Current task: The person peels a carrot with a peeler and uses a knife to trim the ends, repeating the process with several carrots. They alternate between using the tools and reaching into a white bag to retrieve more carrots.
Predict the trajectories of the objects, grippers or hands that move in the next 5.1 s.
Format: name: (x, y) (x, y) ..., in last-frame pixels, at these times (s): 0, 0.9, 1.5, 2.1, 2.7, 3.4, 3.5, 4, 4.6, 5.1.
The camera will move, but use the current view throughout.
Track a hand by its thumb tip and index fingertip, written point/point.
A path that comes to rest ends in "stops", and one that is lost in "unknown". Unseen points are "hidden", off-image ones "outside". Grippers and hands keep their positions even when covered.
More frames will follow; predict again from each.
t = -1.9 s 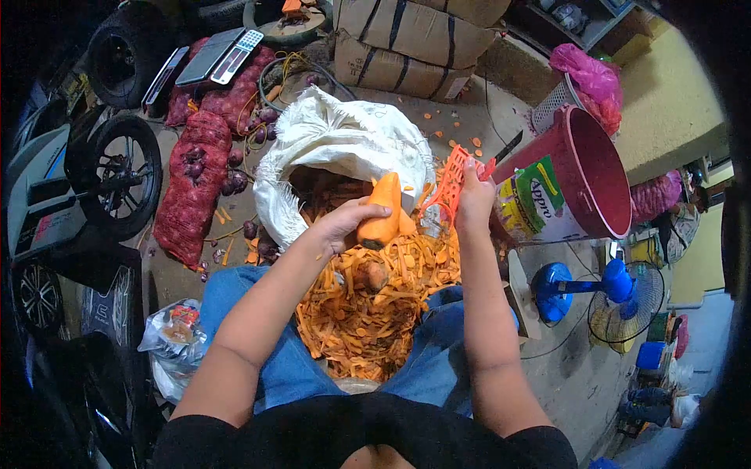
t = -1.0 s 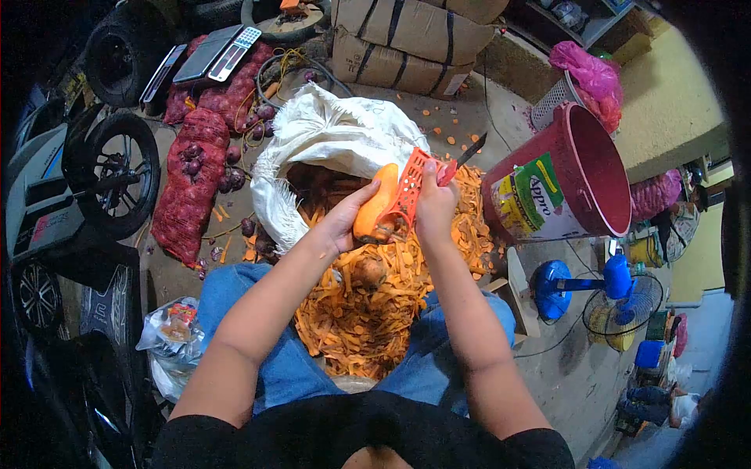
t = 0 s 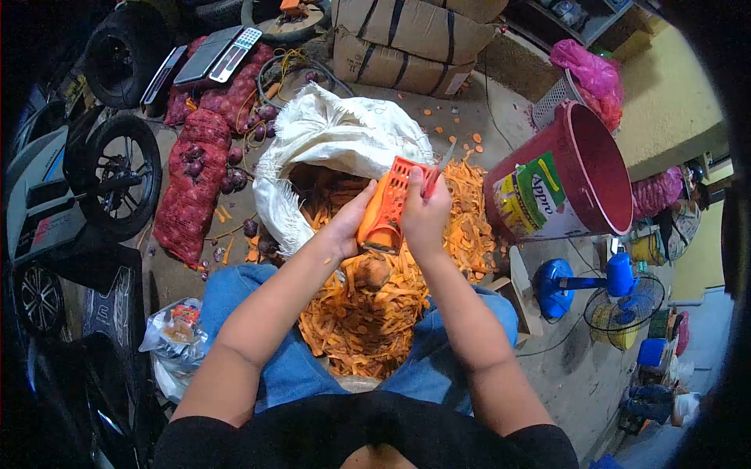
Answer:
thick carrot: (372, 215) (386, 236) (374, 223) (374, 223) (383, 222) (385, 225) (378, 215) (378, 191) (372, 192) (367, 210)
orange plastic peeler: (392, 204) (416, 189) (394, 205) (400, 198) (426, 179) (456, 175) (447, 180) (411, 233) (404, 227) (371, 261)
red-handled knife: (438, 171) (457, 168) (438, 171) (453, 167) (477, 155) (503, 154) (484, 152) (402, 191) (397, 190) (411, 173)
left hand: (377, 183)/(401, 193) (391, 198)/(410, 220) (380, 186)/(403, 192) (382, 185)/(407, 197) (385, 191)/(403, 204) (405, 227)/(399, 210) (397, 228)/(390, 203) (388, 213)/(374, 190) (385, 211)/(368, 189) (383, 230)/(377, 183)
right hand: (416, 170)/(411, 176) (448, 158)/(444, 163) (419, 169)/(413, 177) (431, 164)/(421, 173) (450, 153)/(443, 161) (486, 148)/(479, 156) (476, 149)/(473, 157) (418, 210)/(421, 203) (408, 203)/(411, 198) (352, 226)/(349, 222)

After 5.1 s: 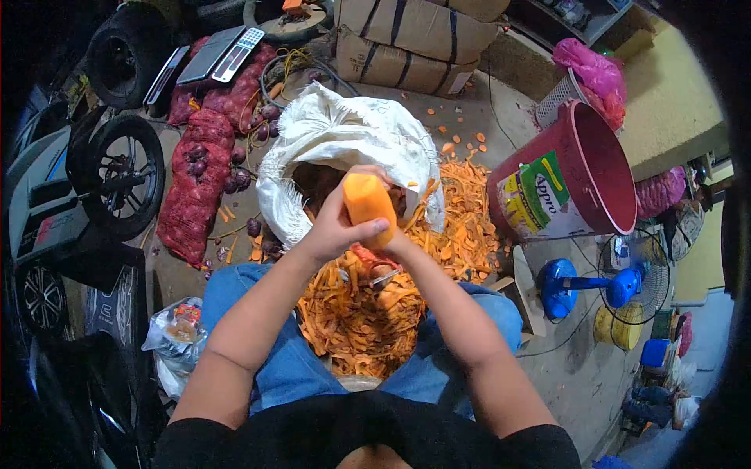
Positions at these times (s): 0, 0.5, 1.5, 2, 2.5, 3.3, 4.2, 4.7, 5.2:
thick carrot: (370, 209) (373, 184) (383, 188) (387, 204) (420, 292) (396, 221) (397, 219) (386, 210) (521, 186)
orange plastic peeler: (374, 260) (409, 217) (430, 233) (428, 234) (398, 213) (318, 206) (392, 246) (453, 218) (596, 258)
red-handled knife: (415, 172) (428, 156) (416, 203) (420, 201) (399, 193) (328, 182) hidden hidden (613, 284)
left hand: (386, 229)/(380, 182) (357, 194)/(364, 171) (387, 218)/(384, 177) (387, 232)/(386, 190) (402, 305)/(427, 264) (392, 244)/(393, 203) (396, 244)/(396, 203) (392, 231)/(378, 190) (519, 211)/(527, 166)
right hand: (355, 225)/(352, 221) (408, 158)/(398, 163) (426, 205)/(430, 195) (413, 204)/(420, 192) (393, 202)/(401, 196) (333, 227)/(334, 217) (393, 209)/(397, 209) (469, 194)/(465, 197) (615, 256)/(609, 247)

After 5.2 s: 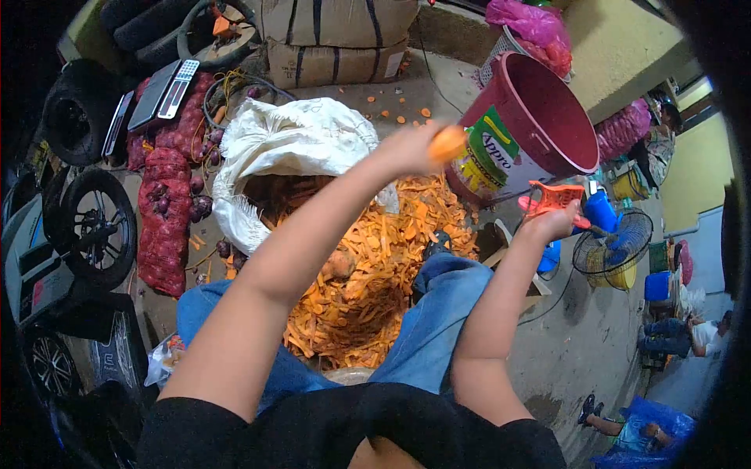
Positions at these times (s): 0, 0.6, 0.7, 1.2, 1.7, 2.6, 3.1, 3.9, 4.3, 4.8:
slender tapered carrot: hidden hidden hidden hidden hidden hidden (286, 210) (347, 216) (343, 210) (348, 218)
orange plastic peeler: (552, 199) (526, 188) (512, 178) (471, 162) (472, 166) (449, 167) (446, 171) (411, 182) (361, 181) (366, 166)
red-handled knife: (577, 222) (555, 195) (546, 182) (506, 151) (499, 152) (475, 142) (478, 144) (452, 159) (408, 142) (402, 147)
left hand: (448, 170)/(448, 124) (298, 208)/(292, 202) (282, 230)/(279, 222) (248, 233)/(237, 213) (238, 169)/(239, 170) (250, 198)/(254, 185) (285, 214)/(284, 192) (326, 207)/(356, 211) (335, 187)/(360, 194) (341, 193)/(360, 205)
right hand: (572, 192)/(563, 185) (546, 178)/(540, 173) (535, 166)/(527, 159) (486, 140)/(480, 137) (483, 140)/(476, 137) (456, 139)/(452, 141) (456, 141)/(452, 140) (429, 152)/(414, 158) (384, 144)/(372, 155) (390, 136)/(385, 144)

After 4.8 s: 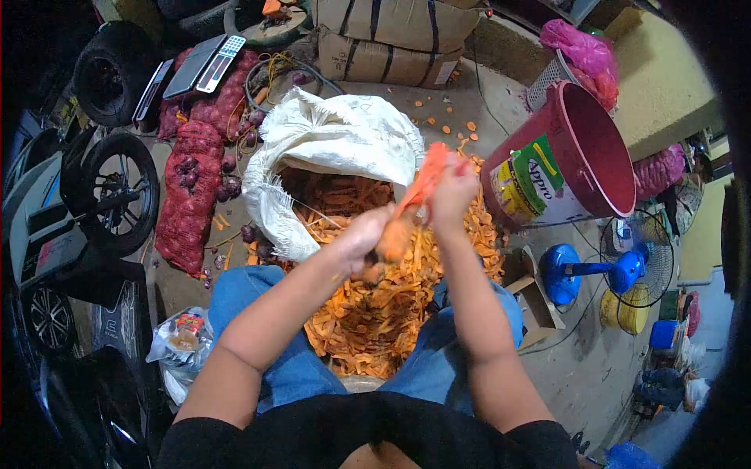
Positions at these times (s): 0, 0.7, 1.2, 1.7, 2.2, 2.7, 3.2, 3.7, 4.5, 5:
slender tapered carrot: (397, 233) (407, 244) (396, 240) (391, 235) (394, 230) (390, 231) (389, 216) (401, 227) (390, 231) (393, 216)
orange plastic peeler: (422, 182) (465, 170) (429, 179) (397, 206) (469, 166) (399, 202) (438, 177) (475, 167) (398, 200) (426, 181)
red-handled knife: (462, 169) (501, 161) (467, 166) (440, 169) (515, 160) (446, 167) (490, 156) (518, 162) (444, 165) (479, 156)
left hand: (394, 207)/(411, 222) (403, 219)/(417, 233) (394, 209)/(412, 228) (388, 197)/(408, 205) (394, 203)/(408, 222) (384, 197)/(405, 205) (385, 196)/(405, 206) (393, 205)/(413, 226) (387, 190)/(409, 203) (390, 196)/(409, 209)
right hand: (453, 155)/(445, 162) (489, 149)/(483, 157) (457, 153)/(452, 160) (421, 168)/(417, 176) (497, 147)/(492, 155) (426, 161)/(416, 172) (468, 148)/(455, 157) (499, 153)/(489, 158) (426, 160)/(419, 169) (453, 150)/(444, 160)

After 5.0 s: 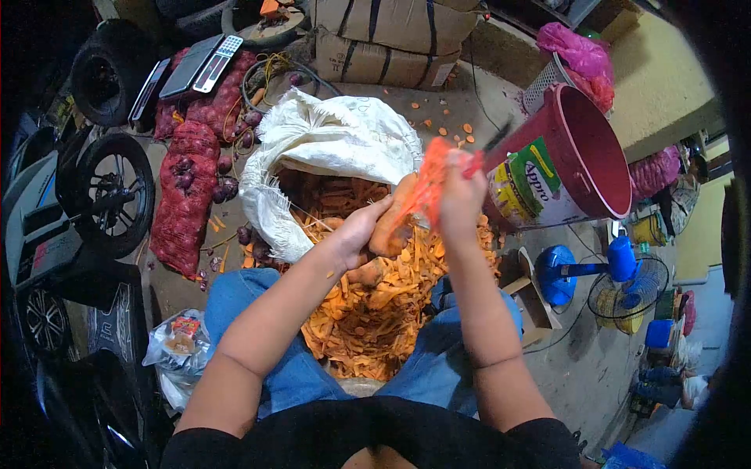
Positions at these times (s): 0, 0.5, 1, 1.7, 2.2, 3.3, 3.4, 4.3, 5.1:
slender tapered carrot: (394, 218) (397, 222) (407, 237) (396, 221) (404, 227) (405, 233) (398, 224) (413, 239) (413, 242)
orange plastic peeler: (427, 183) (468, 170) (485, 167) (451, 171) (478, 167) (478, 166) (441, 178) (467, 164) (485, 160)
red-handled knife: (480, 158) (518, 160) (525, 162) (502, 155) (525, 158) (523, 156) (493, 155) (509, 154) (528, 157)
left hand: (391, 198)/(410, 211) (395, 201)/(413, 216) (398, 213)/(417, 236) (392, 202)/(410, 220) (397, 208)/(415, 226) (405, 215)/(419, 234) (397, 203)/(411, 221) (409, 213)/(423, 223) (408, 218)/(423, 248)
right hand: (455, 153)/(445, 162) (499, 149)/(489, 153) (507, 154)/(501, 161) (482, 145)/(472, 150) (504, 150)/(495, 157) (504, 150)/(495, 153) (469, 148)/(458, 154) (494, 144)/(486, 147) (516, 145)/(505, 154)

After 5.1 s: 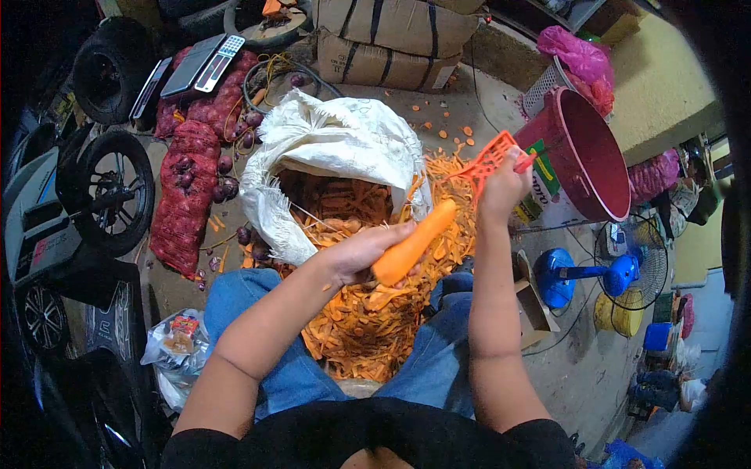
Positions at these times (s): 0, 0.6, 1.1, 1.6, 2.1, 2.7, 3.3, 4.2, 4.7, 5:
slender tapered carrot: (414, 243) (395, 240) (383, 191) (382, 204) (380, 195) (366, 202) (377, 217) (353, 265) (379, 304) (399, 285)
orange plastic peeler: (486, 163) (407, 201) (433, 219) (419, 231) (399, 234) (400, 254) (397, 258) (402, 248) (410, 257) (475, 220)
red-handled knife: (528, 159) (453, 167) (442, 185) (422, 193) (409, 174) (407, 217) (403, 225) (413, 201) (417, 212) (513, 193)
left hand: (409, 219)/(424, 249) (392, 198)/(412, 216) (397, 206)/(385, 194) (390, 222)/(381, 204) (383, 207)/(380, 181) (370, 228)/(366, 198) (380, 240)/(382, 214) (349, 278)/(344, 258) (368, 320)/(377, 298) (393, 297)/(394, 276)
right hand: (517, 148)/(505, 156) (438, 160)/(430, 168) (434, 190)/(437, 190) (420, 204)/(422, 205) (390, 186)/(376, 184) (402, 224)/(407, 222) (402, 237)/(403, 230) (399, 218)/(399, 225) (404, 227)/(407, 240) (490, 192)/(484, 199)

